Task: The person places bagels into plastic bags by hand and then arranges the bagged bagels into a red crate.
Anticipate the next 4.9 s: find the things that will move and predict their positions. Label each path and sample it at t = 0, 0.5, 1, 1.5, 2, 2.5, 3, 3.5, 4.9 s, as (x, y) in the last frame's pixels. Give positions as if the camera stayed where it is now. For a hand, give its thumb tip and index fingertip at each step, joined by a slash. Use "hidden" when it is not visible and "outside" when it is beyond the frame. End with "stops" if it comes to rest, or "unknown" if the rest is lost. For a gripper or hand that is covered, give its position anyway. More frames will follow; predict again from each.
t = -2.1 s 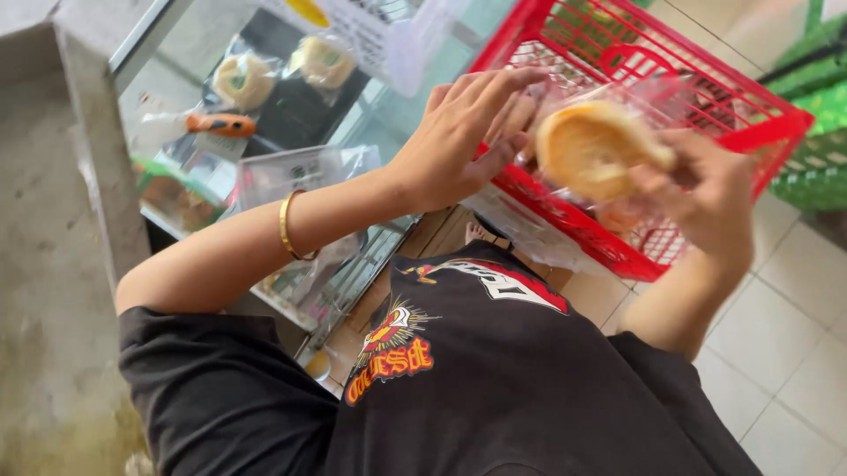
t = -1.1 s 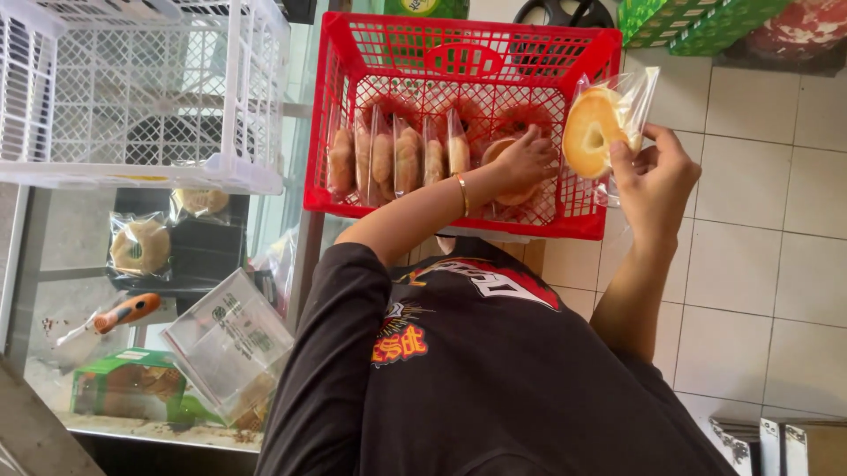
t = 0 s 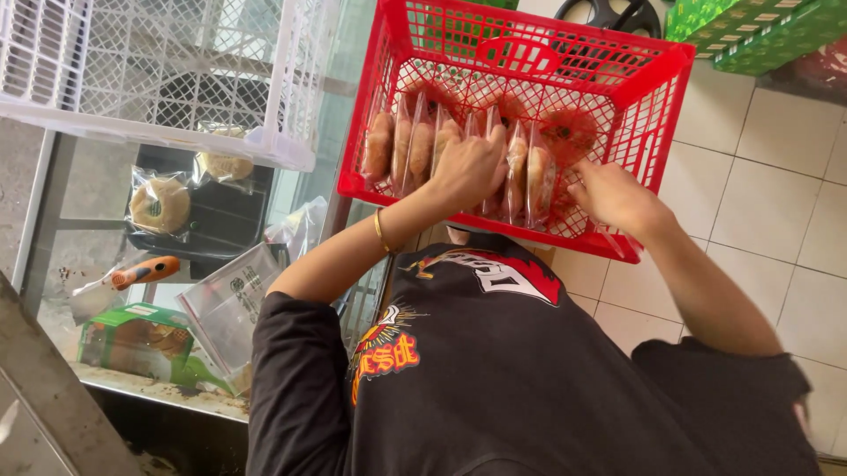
bagged bagel: (516, 172) (530, 168) (492, 131) stops
thin clear plastic strip: (606, 235) (599, 229) (559, 208) (394, 264) (362, 245) (377, 233) hidden hidden hidden
clear plastic bag: (236, 307) (236, 307) (236, 307) (236, 307) (236, 307) (236, 307) (205, 239) (203, 239) (151, 267)
left hand: (501, 166)/(494, 140) (496, 185)/(499, 140) (488, 148)/(484, 106) (277, 186)/(248, 153) (212, 297)/(189, 282) (299, 225)/(266, 213) (310, 220)/(295, 220) (312, 219)/(295, 217) (263, 248)/(241, 232)
right hand: (570, 185)/(574, 169) (564, 199)/(570, 190) (583, 200)/(571, 192) (399, 250)/(388, 243) (382, 225)/(349, 220) (417, 209)/(399, 206) (262, 180)/(262, 157) (258, 172)/(259, 154) (205, 145)/(207, 149)

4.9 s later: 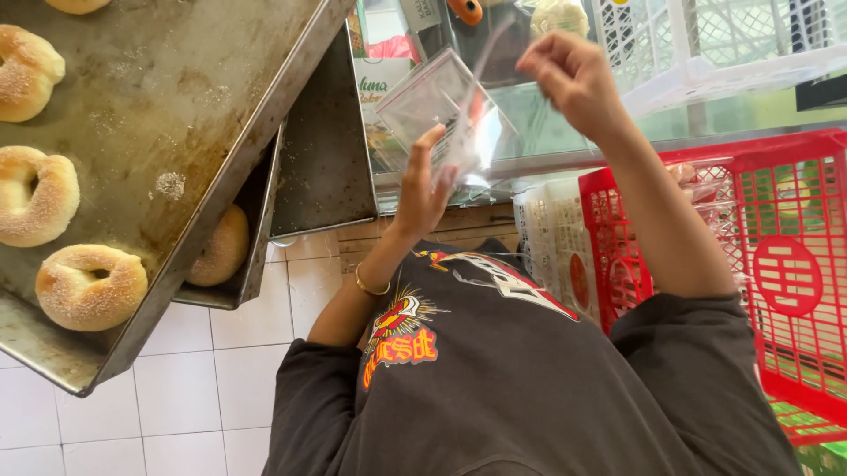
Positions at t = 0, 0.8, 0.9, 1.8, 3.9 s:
clear plastic bag: (474, 126) (387, 176) (371, 169) (228, 96) (35, 66)
left hand: (452, 167)/(442, 130) (319, 213)/(305, 136) (327, 193)/(320, 124) (235, 98)/(209, 69) (20, 111)/outside
right hand: (536, 72)/(529, 73) (412, 122)/(429, 105) (386, 111)/(401, 88) (297, 62)/(304, 71) unknown

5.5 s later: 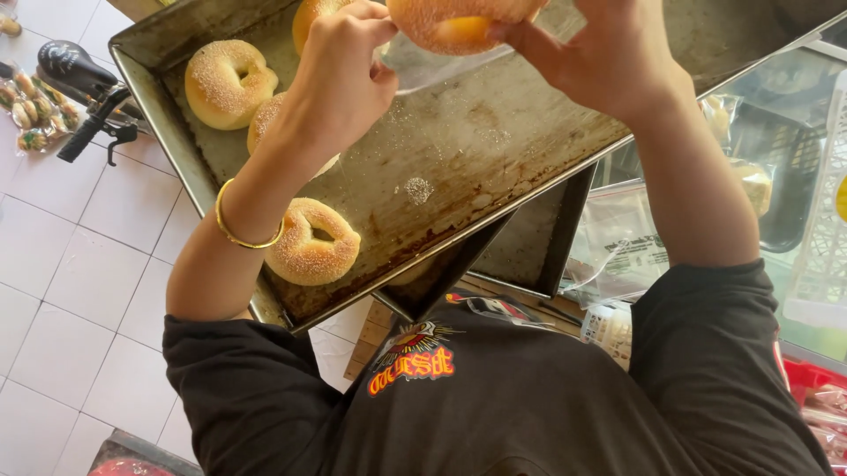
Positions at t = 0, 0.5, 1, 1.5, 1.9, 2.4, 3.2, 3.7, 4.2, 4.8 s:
clear plastic bag: (443, 59) (443, 74) (443, 115) (547, 185) (738, 193) (740, 242) (638, 302) (613, 303) (626, 298) (597, 227)
sesame bagel: (461, 16) (445, 68) (446, 100) (555, 184) (738, 193) (735, 247) (633, 311) (606, 311) (622, 305) (593, 230)
left hand: (391, 68)/(418, 23) (393, 78)/(420, 29) (411, 77)/(440, 30) (593, 125)/(617, 159) (760, 178)/(763, 186) (744, 201)/(771, 144) (656, 256)/(681, 237) (634, 266)/(663, 245) (643, 256)/(667, 233) (567, 175)/(581, 171)
right hand: (513, 42)/(517, 15) (470, 81)/(444, 50) (478, 94)/(480, 77) (612, 192)/(653, 68) (751, 217)/(770, 171) (773, 259)/(794, 226) (671, 245)/(690, 238) (675, 251)/(678, 258) (785, 277)/(786, 277) (811, 281)/(804, 279)

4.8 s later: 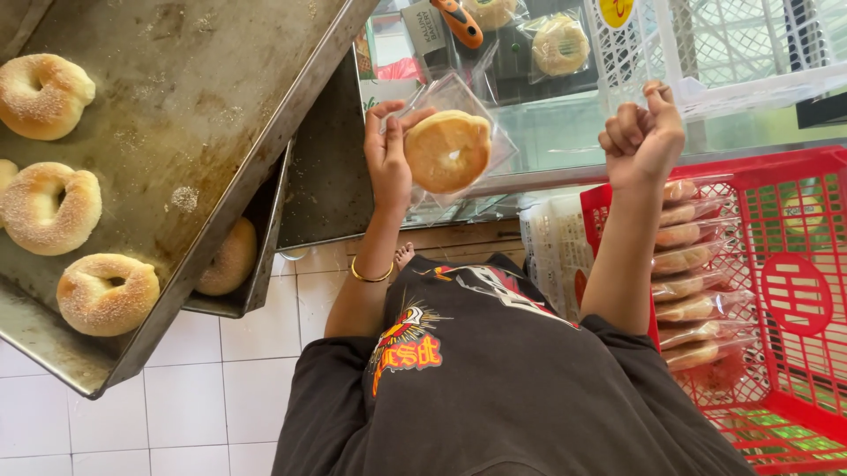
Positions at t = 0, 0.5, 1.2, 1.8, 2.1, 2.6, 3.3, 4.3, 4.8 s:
clear plastic bag: (449, 148) (480, 169) (494, 181) (487, 206) (491, 208) (489, 196) (489, 186) (830, 373) (716, 388)
sesame bagel: (447, 152) (480, 176) (494, 187) (487, 213) (491, 213) (489, 201) (488, 191) (833, 370) (717, 388)
left hand: (391, 116)/(403, 106) (432, 126)/(446, 107) (440, 135)/(460, 117) (425, 180)/(456, 157) (417, 185)/(454, 170) (439, 157)/(422, 163) (457, 161)/(459, 135) (634, 235)/(677, 181) (676, 256)/(714, 213)
right hand: (655, 90)/(647, 91) (529, 132)/(514, 133) (555, 130)/(535, 122) (550, 169)/(536, 160) (555, 168)/(556, 180) (566, 161)/(573, 173) (561, 181)/(563, 173) (828, 399)/outside (713, 380)/(747, 397)

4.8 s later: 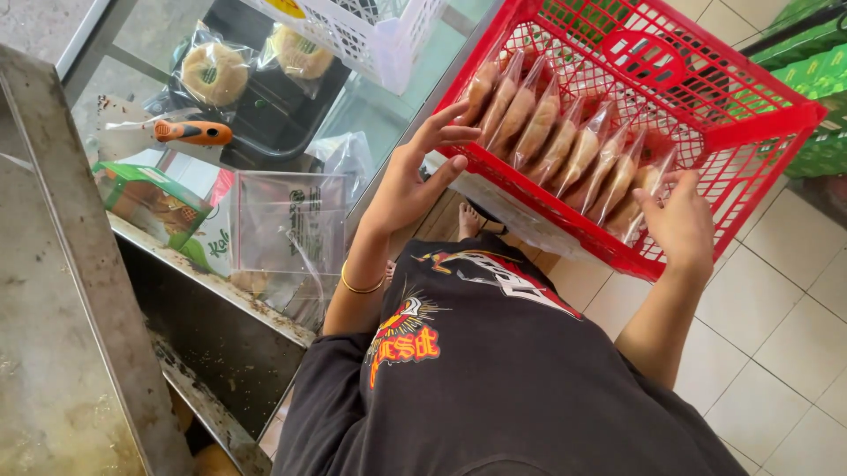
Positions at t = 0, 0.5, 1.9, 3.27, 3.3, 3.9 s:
clear plastic bag: (288, 222) (288, 222) (256, 207) (330, 264) (330, 264) (313, 295)
left hand: (469, 162)/(463, 102) (419, 146)/(418, 104) (333, 204)/(302, 179) (386, 244)/(344, 235) (387, 245)/(345, 235) (378, 284)/(317, 241)
right hand: (637, 194)/(675, 183) (493, 172)/(500, 148) (353, 53)/(349, 51) (374, 226)/(367, 222) (376, 228)/(368, 224) (378, 242)/(367, 241)

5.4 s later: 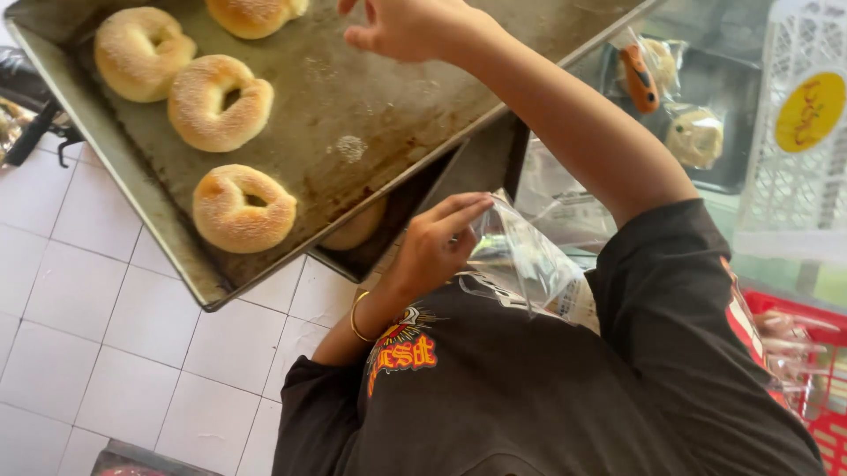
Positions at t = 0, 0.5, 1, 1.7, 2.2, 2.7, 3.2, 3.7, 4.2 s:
clear plastic bag: (523, 258) (507, 245) (509, 247) (590, 214) (603, 195) (647, 206) (642, 214) (622, 205) (643, 212)
sesame bagel: (254, 8) (253, 14) (253, 19) (730, 94) (715, 243) (661, 243) (664, 226) (647, 214) (663, 220)
left hand: (468, 224)/(488, 201) (471, 233)/(496, 203) (467, 225)/(489, 194) (540, 193)/(568, 164) (590, 171)/(612, 139) (595, 196)/(629, 160) (596, 229)/(639, 195) (605, 262)/(657, 237) (598, 221)/(643, 183)

